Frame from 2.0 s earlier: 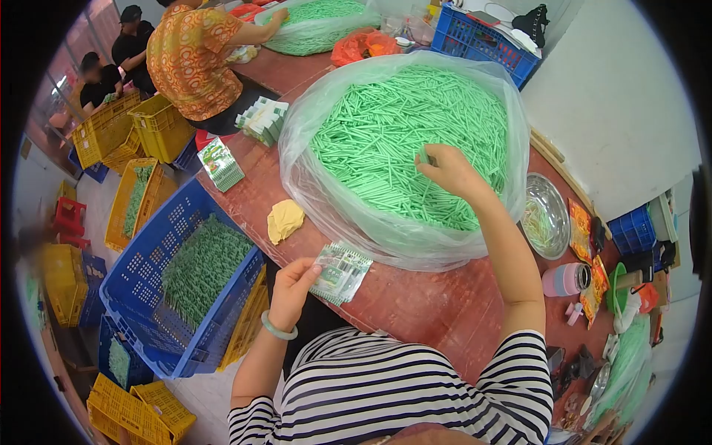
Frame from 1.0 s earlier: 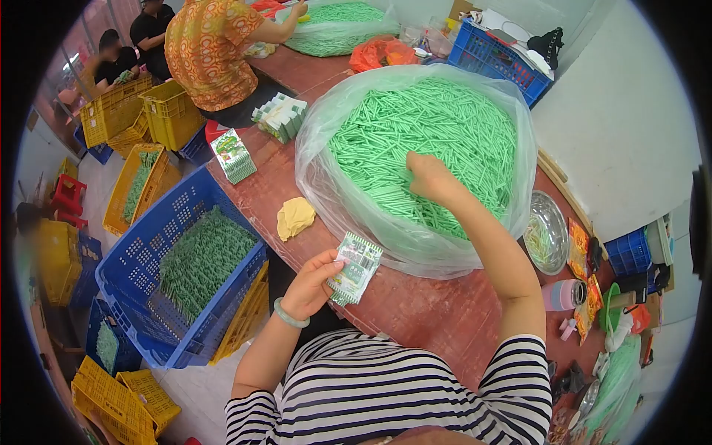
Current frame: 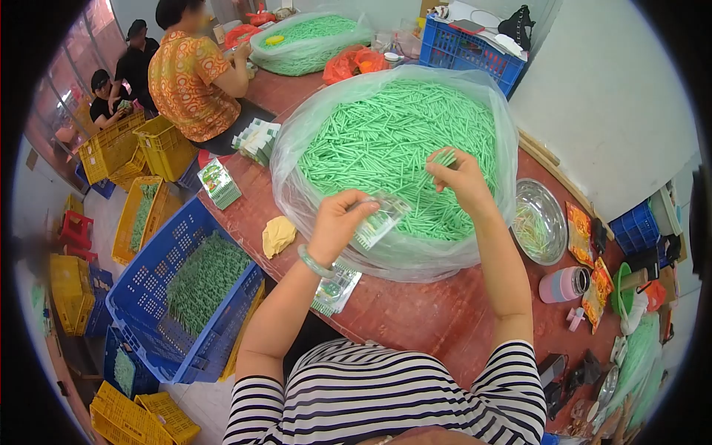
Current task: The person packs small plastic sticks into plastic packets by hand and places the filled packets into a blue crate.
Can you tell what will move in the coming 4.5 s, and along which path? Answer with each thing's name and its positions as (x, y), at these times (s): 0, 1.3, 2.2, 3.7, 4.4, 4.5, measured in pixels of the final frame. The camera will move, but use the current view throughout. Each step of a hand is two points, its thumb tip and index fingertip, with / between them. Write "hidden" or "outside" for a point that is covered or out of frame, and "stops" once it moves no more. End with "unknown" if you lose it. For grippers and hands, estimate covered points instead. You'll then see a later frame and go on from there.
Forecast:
clear green-printed plastic packet: (380, 220) (405, 220) (416, 193) (383, 201) (386, 206) (386, 207)
bunch of green plastic sticks: (441, 162) (438, 183) (416, 194) (383, 203) (386, 208) (386, 209)
left hand: (375, 206)/(375, 208) (394, 209)/(399, 211) (405, 164)/(419, 169) (368, 195)/(383, 195) (375, 203)/(385, 200) (377, 204)/(387, 200)
right hand: (430, 166)/(429, 162) (422, 193)/(423, 183) (431, 173)/(425, 141) (444, 176)/(434, 168) stops

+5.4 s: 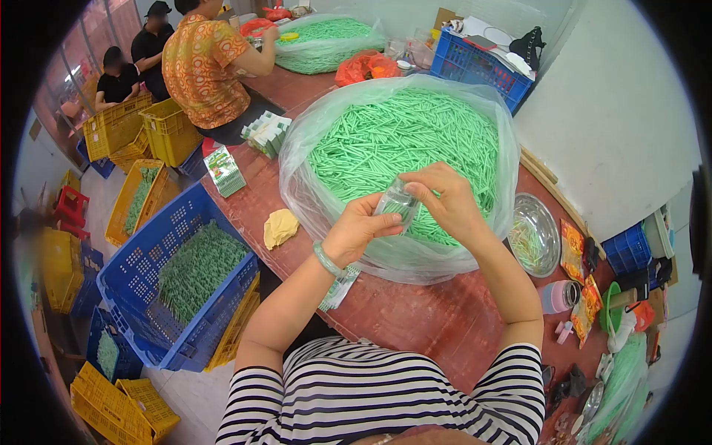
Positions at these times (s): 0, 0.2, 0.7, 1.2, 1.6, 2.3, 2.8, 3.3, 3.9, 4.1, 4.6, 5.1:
clear green-printed plastic packet: (396, 207) (390, 201) (267, 220) hidden hidden hidden hidden hidden hidden hidden hidden hidden
clear green-printed plastic packet: (339, 287) (339, 287) (339, 287) (339, 287) (339, 287) (339, 287) (332, 281) (316, 266) (363, 237) (370, 234) (379, 232) (411, 223)
bunch of green plastic sticks: (396, 208) (390, 203) (268, 224) hidden hidden hidden hidden hidden hidden hidden hidden hidden
bunch of green plastic sticks: hidden hidden hidden hidden hidden hidden hidden (369, 189) (421, 170) (430, 172) (411, 188) (429, 186)
left hand: (400, 216)/(405, 199) (388, 209)/(395, 196) (278, 220)/(282, 195) (143, 280)/(144, 278) (158, 282)/(160, 282) (301, 273)/(293, 260) (319, 274)/(313, 264) (305, 256)/(311, 252) (358, 228)/(359, 226) (363, 227)/(366, 228) (370, 227)/(376, 225) (405, 196)/(418, 199)
right hand: (410, 190)/(405, 172) (413, 175)/(411, 150) (279, 209)/(258, 193) (359, 166)/(350, 149) (363, 171)/(355, 157) (369, 204)/(356, 195) (370, 205)/(363, 198) (374, 200)/(369, 194) (407, 180)/(406, 175) (416, 177)/(417, 175) (397, 198)/(400, 195) (419, 192)/(418, 182)

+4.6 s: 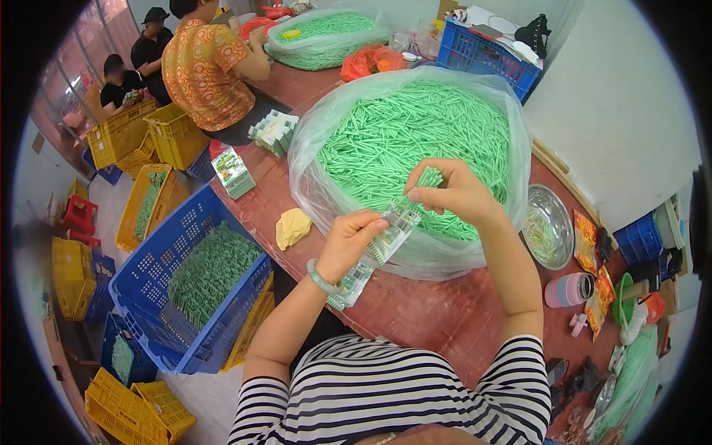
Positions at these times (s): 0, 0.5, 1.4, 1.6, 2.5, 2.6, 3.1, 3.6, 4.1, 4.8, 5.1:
clear green-printed plastic packet: (393, 229) (426, 219) (441, 189) (432, 189) (397, 204) (370, 209) hidden hidden hidden hidden hidden
bunch of green plastic sticks: (425, 185) (444, 182) (445, 186) (434, 190) (395, 207) (365, 214) hidden hidden hidden hidden hidden
left hand: (384, 225)/(390, 223) (419, 192)/(432, 196) (430, 167)/(441, 171) (426, 167)/(433, 171) (397, 202)/(401, 183) (362, 219)/(366, 184) (149, 271)/(152, 271) (173, 290)/(175, 291) (190, 219)/(190, 221) (336, 274)/(331, 264) (336, 273)/(330, 263)
right hand: (411, 196)/(415, 193) (433, 189)/(432, 178) (462, 154)/(449, 142) (469, 148)/(460, 136) (409, 189)/(401, 176) (372, 210)/(357, 187) (355, 184)/(339, 162) (379, 168)/(369, 150) (382, 206)/(368, 195) (396, 203)/(383, 196) (399, 201)/(384, 192)

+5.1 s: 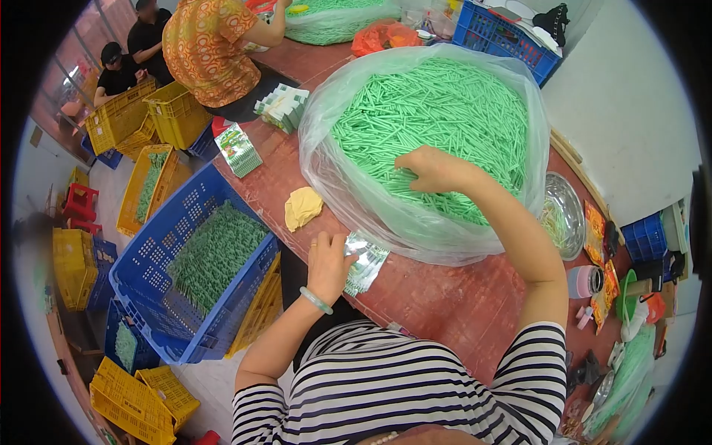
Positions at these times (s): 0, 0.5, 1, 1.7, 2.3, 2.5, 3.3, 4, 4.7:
clear green-printed plastic packet: (363, 263) (362, 262) (385, 226) (422, 211) (447, 177) (445, 170) hidden hidden hidden
bunch of green plastic sticks: (405, 171) (424, 161) (447, 147) (456, 171) (452, 178) (446, 174) hidden hidden hidden
left hand: (350, 257)/(344, 246) (350, 255)/(346, 236) (381, 210)/(380, 211) (417, 202)/(420, 198) (443, 148)/(455, 155) (449, 158)/(451, 151) (160, 272)/(159, 272) (167, 252)/(164, 255) (348, 260)/(341, 242)
right hand: (419, 182)/(403, 172) (419, 175)/(417, 169) (432, 152)/(432, 149) (439, 180)/(438, 171) (481, 137)/(475, 110) (454, 159)/(449, 141) (413, 141)/(408, 131) (424, 155)/(419, 144) (418, 194)/(404, 182)

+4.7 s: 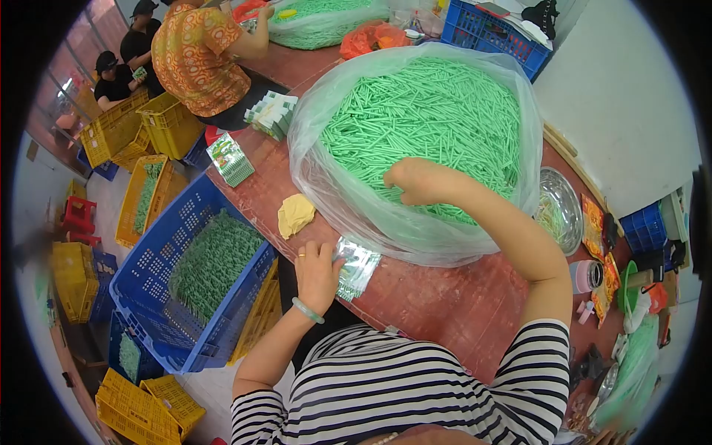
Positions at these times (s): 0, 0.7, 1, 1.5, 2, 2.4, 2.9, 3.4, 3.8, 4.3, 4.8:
clear green-printed plastic packet: (355, 267) (355, 267) (351, 264) (325, 262) (372, 237) (404, 207) (413, 196) (430, 188) (441, 162) (429, 158) (421, 184)
bunch of green plastic sticks: hidden hidden (389, 186) (398, 178) (418, 166) (467, 139) (468, 143) (461, 151) (446, 157) (432, 159) (427, 184)
left hand: (342, 265)/(334, 248) (336, 261)/(331, 253) (335, 259)/(324, 242) (321, 256)/(324, 251) (370, 228)/(372, 224) (397, 196)/(399, 196) (408, 184)/(413, 181) (429, 160)/(439, 165) (431, 140)/(444, 142) (435, 160)/(436, 146) (431, 200)/(438, 186)
right hand: (409, 197)/(394, 185) (405, 196)/(389, 185) (407, 198)/(388, 185) (408, 195)/(395, 183) (414, 185)/(412, 179) (450, 145)/(451, 140) (449, 152)/(448, 144) (448, 159)/(445, 153) (467, 126)/(443, 125) (448, 143)/(441, 123) (458, 202)/(449, 163)

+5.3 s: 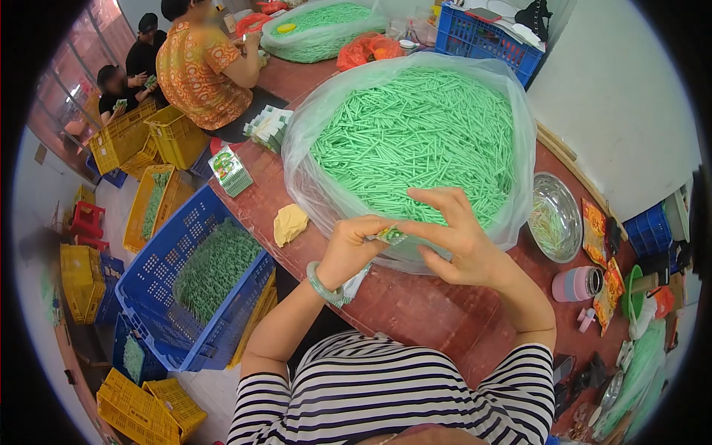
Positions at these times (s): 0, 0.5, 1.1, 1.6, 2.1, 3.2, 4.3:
clear green-printed plastic packet: (389, 236) (396, 244) (394, 244) (406, 247) (384, 244) (231, 232) (155, 285)
bunch of green plastic sticks: (389, 236) (396, 244) (394, 245) (406, 249) (384, 245) (235, 236) hidden
left hand: (382, 243)/(403, 223) (384, 245)/(407, 227) (400, 257)/(406, 245) (410, 259)/(418, 248) (392, 253)/(399, 238) (231, 232)/(234, 217) (159, 286)/(155, 285)
right hand: (431, 246)/(407, 228) (417, 252)/(414, 240) (544, 183)/(541, 181) (469, 251)/(479, 178) (495, 271)/(426, 134) (456, 179)/(242, 187) (349, 173)/(345, 166)

